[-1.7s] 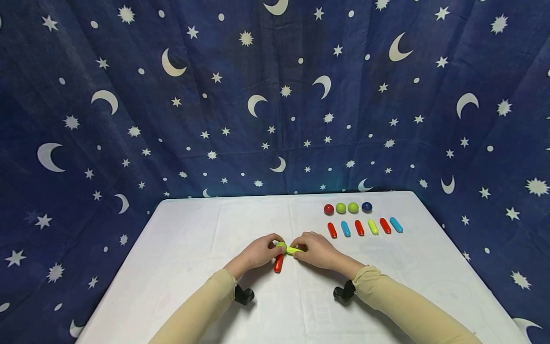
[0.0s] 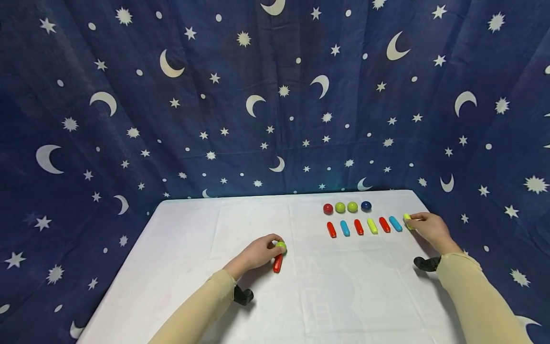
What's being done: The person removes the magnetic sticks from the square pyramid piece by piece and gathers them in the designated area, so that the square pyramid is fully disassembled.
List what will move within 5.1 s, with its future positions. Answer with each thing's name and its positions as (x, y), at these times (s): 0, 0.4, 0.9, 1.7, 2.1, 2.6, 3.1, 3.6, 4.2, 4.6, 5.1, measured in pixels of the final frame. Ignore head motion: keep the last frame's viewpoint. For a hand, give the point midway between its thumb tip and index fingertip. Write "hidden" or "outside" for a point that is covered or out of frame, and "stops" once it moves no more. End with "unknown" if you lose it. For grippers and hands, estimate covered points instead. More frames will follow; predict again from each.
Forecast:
green magnetic ball: (281, 247) (281, 247) (284, 248) (294, 251) (293, 251) (296, 248) (346, 203) (381, 197) (380, 202) stops
left hand: (286, 249) (286, 249) (289, 248) (286, 254) (285, 258) stops
right hand: (415, 223) (414, 223) (410, 201) (297, 250) (293, 252) (295, 250) (348, 204) (386, 197) (387, 203) stops

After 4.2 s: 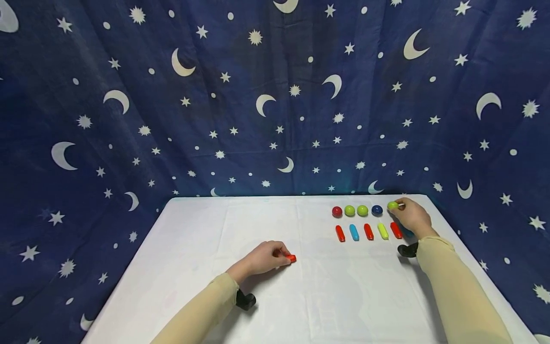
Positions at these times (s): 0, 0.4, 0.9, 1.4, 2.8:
red magnetic stick: (290, 259) (291, 258) (291, 258) (291, 259) (317, 244)
left hand: (291, 262) (291, 262) (291, 262) (292, 263) (318, 248)
right hand: (399, 208) (399, 211) (399, 211) (400, 211) (371, 224)

